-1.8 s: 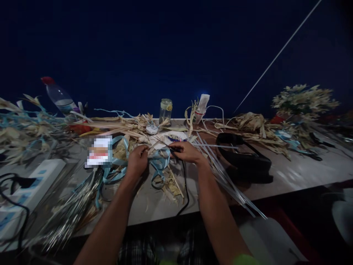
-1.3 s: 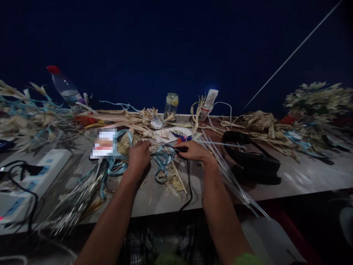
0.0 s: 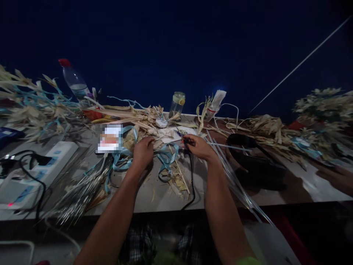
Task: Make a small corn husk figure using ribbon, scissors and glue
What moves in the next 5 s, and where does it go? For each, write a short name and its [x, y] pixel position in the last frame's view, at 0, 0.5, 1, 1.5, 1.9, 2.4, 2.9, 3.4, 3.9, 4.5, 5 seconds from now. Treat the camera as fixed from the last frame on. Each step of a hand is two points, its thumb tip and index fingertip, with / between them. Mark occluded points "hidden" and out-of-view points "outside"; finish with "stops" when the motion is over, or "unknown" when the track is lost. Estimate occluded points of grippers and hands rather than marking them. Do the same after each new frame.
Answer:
black-handled scissors: [184, 138] [172, 140] [166, 140] [165, 140] [166, 139] [168, 142] [166, 152] [172, 156] stops
thin corn husk strip: [161, 138] [160, 141] [160, 141] [161, 142] [161, 141] [157, 137] [160, 138] [165, 140] [170, 144] stops
left hand: [152, 143]/[156, 141] [161, 142]/[159, 142] [161, 141]/[158, 141] [163, 141]/[159, 141] [162, 141]/[159, 141] [160, 139]/[157, 140] [160, 140]/[159, 140] [162, 143]/[162, 142] [172, 152]/[173, 145] [170, 149]/[169, 145] [166, 147]/[168, 147]
right hand: [182, 146]/[180, 138] [170, 146]/[170, 139] [164, 148]/[163, 139] [164, 147]/[163, 140] [165, 146]/[163, 140] [168, 148]/[169, 139] [164, 159]/[164, 147] [170, 141]/[168, 137] [174, 137]/[173, 143] stops

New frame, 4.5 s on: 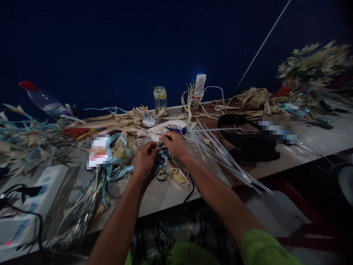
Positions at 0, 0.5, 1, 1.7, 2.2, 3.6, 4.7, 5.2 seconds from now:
left hand: [159, 148]/[158, 145] [155, 148]/[158, 147] [154, 147]/[157, 149] [154, 147]/[155, 150] [155, 147]/[156, 150] [154, 146]/[156, 145] [150, 143]/[150, 143] [151, 142]/[149, 145]
right hand: [161, 137]/[164, 143] [159, 138]/[162, 144] [160, 138]/[163, 141] [171, 128]/[169, 132] [158, 140]/[159, 141] [154, 143]/[155, 143] [157, 148]/[158, 151] [155, 148]/[155, 150]

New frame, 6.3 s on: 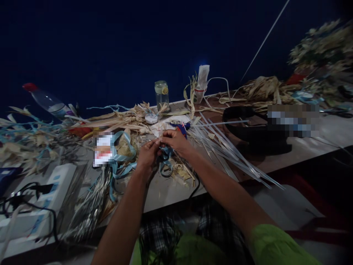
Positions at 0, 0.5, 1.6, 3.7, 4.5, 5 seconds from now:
left hand: [162, 141]/[163, 142] [162, 142]/[161, 144] [165, 144]/[162, 146] [159, 142]/[158, 144] [153, 139]/[151, 141] [152, 140]/[153, 142]
right hand: [159, 139]/[163, 140] [158, 141]/[159, 140] [163, 136]/[167, 138] [164, 130]/[165, 136] [166, 129]/[166, 131] [163, 156]/[161, 144]

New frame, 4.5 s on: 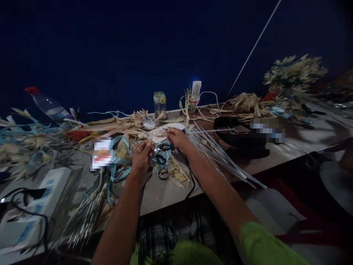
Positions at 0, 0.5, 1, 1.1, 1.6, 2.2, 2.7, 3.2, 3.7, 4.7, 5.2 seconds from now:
black-handled scissors: [160, 156] [160, 156] [168, 144] [170, 142] [185, 147] [188, 153] [190, 153] [190, 154] [190, 154] [168, 149] [167, 155]
thin corn husk strip: [158, 142] [157, 143] [158, 144] [159, 145] [165, 151] [168, 152] [168, 152] [169, 154] [168, 154] [159, 143] [160, 144]
left hand: [154, 143]/[151, 145] [152, 143]/[153, 146] [155, 146]/[156, 149] [157, 147]/[158, 151] [165, 155]/[164, 159] [167, 157]/[166, 161] [166, 157]/[166, 161] [167, 158]/[166, 162] [167, 158]/[166, 162] [155, 146]/[155, 147] [155, 147]/[153, 149]
right hand: [164, 134]/[164, 136] [161, 160]/[159, 149] unknown

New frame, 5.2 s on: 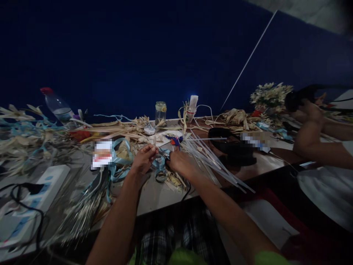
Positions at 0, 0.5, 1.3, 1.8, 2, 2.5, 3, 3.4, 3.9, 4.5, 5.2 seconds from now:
left hand: [157, 149]/[154, 150] [157, 147]/[155, 150] [163, 149]/[163, 149] [167, 154]/[164, 154] [165, 154]/[163, 156] [165, 154]/[163, 157] [165, 150]/[164, 153] stops
right hand: [168, 161]/[172, 157] [169, 161]/[170, 157] [162, 144]/[163, 145] [164, 143]/[165, 145] [164, 143]/[165, 146] [165, 143]/[166, 146] [164, 145]/[166, 147] [162, 148]/[164, 149] [163, 147]/[163, 146] [164, 148]/[163, 150] [164, 149]/[164, 152]

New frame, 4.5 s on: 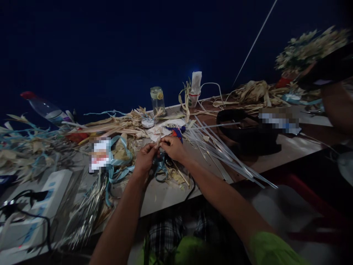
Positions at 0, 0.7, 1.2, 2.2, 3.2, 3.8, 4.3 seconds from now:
thin corn husk strip: [159, 144] [157, 145] [158, 144] [166, 137] [147, 139] [140, 138] [134, 138]
left hand: [159, 146]/[158, 148] [159, 147]/[159, 148] [159, 147]/[157, 147] [153, 146]/[151, 148] [129, 142]/[127, 143] [133, 143]/[132, 145] [134, 142]/[134, 145]

